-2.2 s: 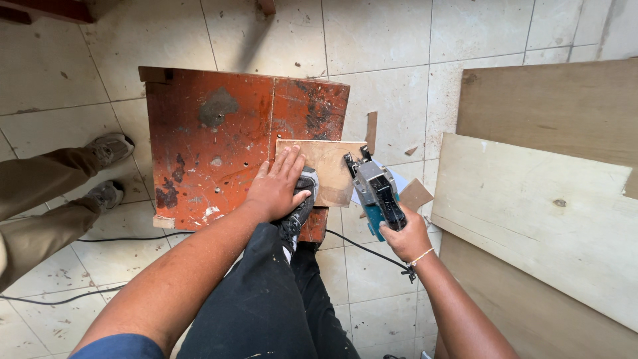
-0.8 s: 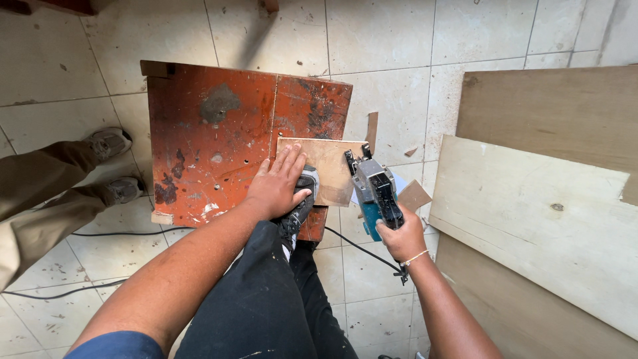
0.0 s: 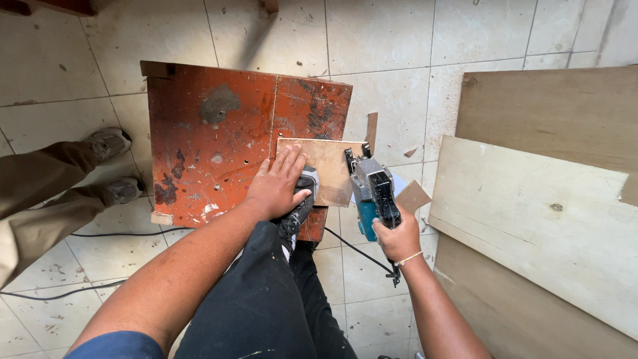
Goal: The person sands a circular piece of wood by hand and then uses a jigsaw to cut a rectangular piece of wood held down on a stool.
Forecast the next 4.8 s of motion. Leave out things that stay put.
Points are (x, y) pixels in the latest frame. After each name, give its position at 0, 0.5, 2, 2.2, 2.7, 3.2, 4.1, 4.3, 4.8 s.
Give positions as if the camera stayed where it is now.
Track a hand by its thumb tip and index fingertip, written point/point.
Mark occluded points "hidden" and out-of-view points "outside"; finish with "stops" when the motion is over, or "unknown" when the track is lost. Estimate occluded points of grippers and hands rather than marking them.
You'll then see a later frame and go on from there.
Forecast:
teal and black jigsaw: (374, 190) (372, 190) (372, 188) (372, 188) (371, 185) (370, 182) (411, 199) (424, 220) (398, 265)
left hand: (309, 193)/(303, 157) (310, 194)/(303, 158) (309, 194)/(303, 158) (309, 194)/(303, 158) (309, 193)/(303, 158) (309, 193)/(303, 157) (310, 192)/(299, 154) (311, 177)/(283, 141) (296, 158)/(283, 133)
right hand: (378, 221)/(383, 221) (377, 220)/(381, 220) (374, 217)/(377, 217) (374, 216)/(377, 215) (373, 214)/(376, 210) (373, 210)/(376, 206) (410, 219)/(414, 224) (419, 236)/(425, 241) (395, 282)/(400, 285)

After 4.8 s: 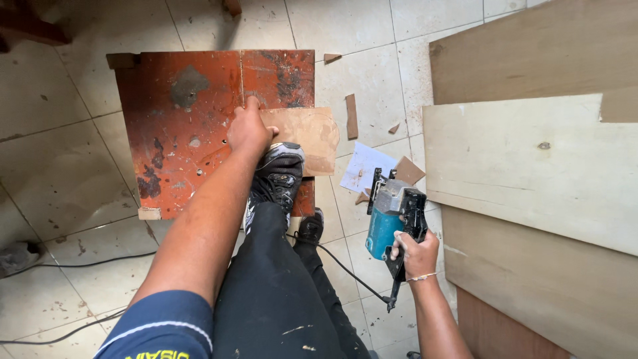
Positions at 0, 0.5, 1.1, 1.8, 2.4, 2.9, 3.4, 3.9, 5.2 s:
teal and black jigsaw: (394, 214) (393, 221) (380, 208) (368, 198) (367, 200) (362, 196) (359, 194) (357, 191) (356, 188)
small rectangular plywood piece: (297, 139) (299, 128) (312, 123) stops
left hand: (276, 131)/(258, 107) (312, 140)/(292, 91) (307, 138)/(312, 96) (317, 170)/(328, 141) (314, 169)/(337, 142) (313, 173)/(333, 146) stops
right hand: (394, 231)/(400, 234) (393, 244)/(399, 245) (378, 236)/(381, 231) (364, 222)/(370, 221) (363, 225)/(368, 222) (356, 222)/(362, 218) (353, 219)/(360, 214) (353, 216)/(358, 209) (354, 213)/(358, 214)

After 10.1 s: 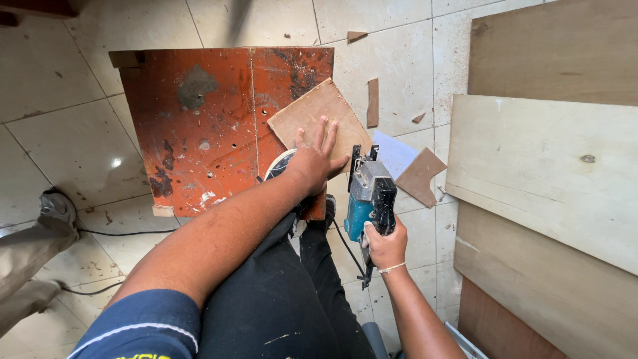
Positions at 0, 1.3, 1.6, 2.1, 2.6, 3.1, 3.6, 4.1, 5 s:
right hand: (368, 225)/(370, 220) (369, 224)/(372, 219) (370, 223)/(372, 219) (371, 222)/(373, 219) (371, 221)/(372, 217) (372, 221)/(374, 216) (374, 219)/(375, 215) stops

